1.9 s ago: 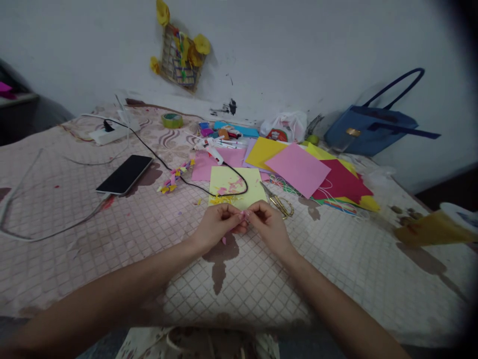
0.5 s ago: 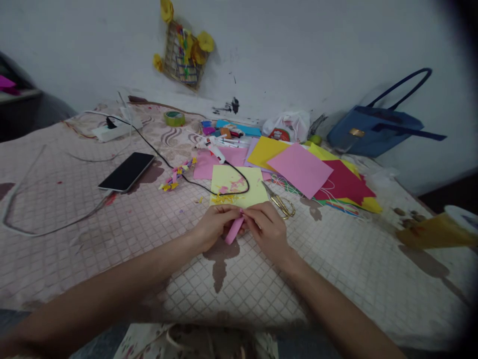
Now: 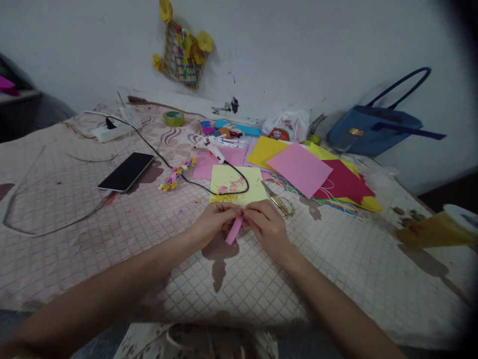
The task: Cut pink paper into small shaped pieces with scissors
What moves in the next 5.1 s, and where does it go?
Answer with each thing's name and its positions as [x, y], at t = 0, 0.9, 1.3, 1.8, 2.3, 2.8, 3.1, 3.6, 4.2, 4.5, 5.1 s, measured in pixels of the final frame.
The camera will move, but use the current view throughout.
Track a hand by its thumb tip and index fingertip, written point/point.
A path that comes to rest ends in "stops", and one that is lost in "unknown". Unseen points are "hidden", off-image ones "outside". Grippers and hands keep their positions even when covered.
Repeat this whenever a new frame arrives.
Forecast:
pink paper strip: [235, 228] [238, 222] [239, 224] [242, 224] [244, 223] [247, 221] [248, 222] [248, 221] [236, 227] stops
left hand: [243, 210]/[246, 215] [244, 212]/[250, 212] [244, 213]/[247, 217] [248, 218]/[249, 220] [249, 219]/[247, 220] [249, 219]/[245, 216] [250, 223]/[245, 217] [251, 224]/[246, 217] [245, 213]/[239, 206] [246, 214]/[240, 208] [249, 217]/[242, 210]
right hand: [248, 218]/[239, 216] [253, 214]/[246, 212] [251, 213]/[250, 215] [250, 209]/[254, 216] [249, 213]/[252, 219] [247, 214]/[252, 221] [248, 217]/[251, 222] [247, 219]/[246, 218] [251, 211]/[250, 216] stops

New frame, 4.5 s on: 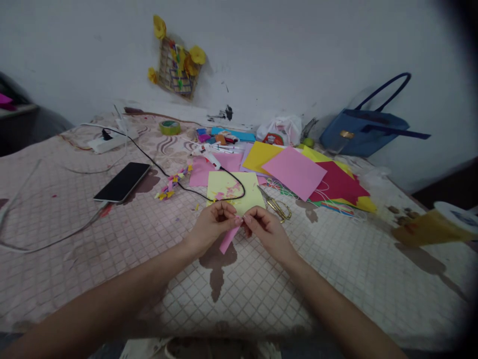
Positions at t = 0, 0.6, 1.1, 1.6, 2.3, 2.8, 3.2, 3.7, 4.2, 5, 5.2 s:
pink paper strip: [232, 235] [232, 237] [233, 234] [233, 235] [234, 232] [232, 235] [234, 237] [235, 229] [234, 230] [243, 229] [246, 228]
left hand: [241, 220]/[235, 214] [244, 224]/[237, 217] [242, 221]/[238, 215] [239, 219]/[236, 224] [242, 223]/[240, 228] [240, 223]/[240, 231] [239, 221]/[241, 226] [240, 218]/[241, 230] [241, 217]/[242, 223] [245, 228]/[244, 231] [246, 229]/[246, 231]

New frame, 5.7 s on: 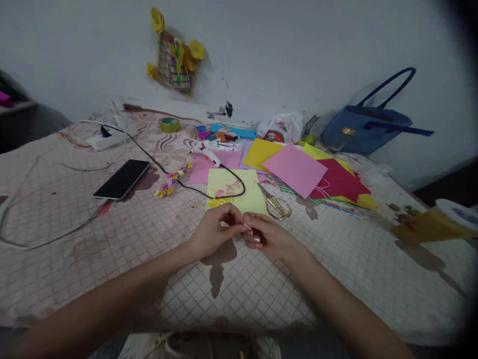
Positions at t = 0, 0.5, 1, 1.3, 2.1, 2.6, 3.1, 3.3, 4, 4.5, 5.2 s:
pink paper strip: [247, 228] [249, 232] [249, 232] [247, 230] [237, 224] [235, 226] [235, 225] [235, 227] stops
left hand: [247, 227]/[242, 223] [248, 233]/[244, 223] [249, 235]/[249, 228] [247, 232]/[249, 229] [241, 215]/[241, 213] [240, 214]/[239, 216] [240, 214]/[239, 215] [240, 214]/[238, 215] [241, 216]/[239, 220] [243, 218]/[242, 225] [241, 218]/[244, 224]

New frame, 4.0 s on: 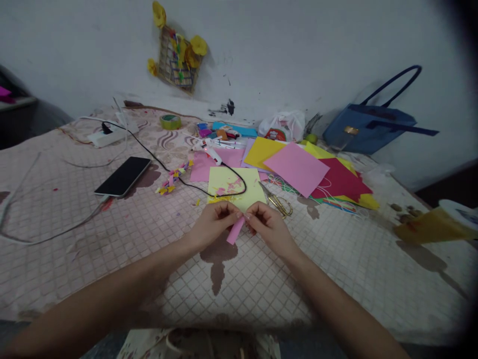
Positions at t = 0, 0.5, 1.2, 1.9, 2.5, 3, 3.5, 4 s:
pink paper strip: [237, 229] [237, 225] [236, 228] [235, 224] [240, 228] [247, 226] stops
left hand: [242, 214]/[240, 218] [244, 216]/[243, 223] [242, 216]/[245, 222] [241, 217]/[244, 222] [242, 221]/[242, 227] [248, 224]/[245, 226] stops

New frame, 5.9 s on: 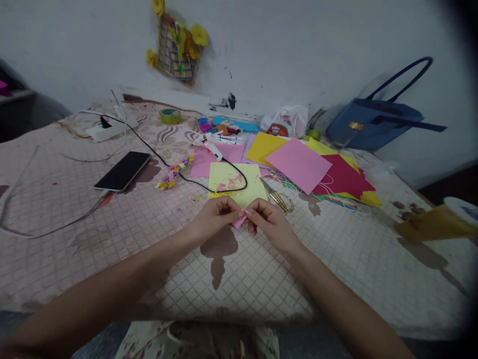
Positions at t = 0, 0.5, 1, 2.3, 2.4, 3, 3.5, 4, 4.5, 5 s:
right hand: [248, 211]/[249, 218] [246, 213]/[247, 220] [245, 213]/[246, 221] [245, 218]/[244, 223] [245, 220]/[244, 224] [245, 214]/[240, 212] [248, 212]/[244, 215] [250, 208]/[252, 216] [248, 211]/[252, 220] [249, 211]/[253, 220]

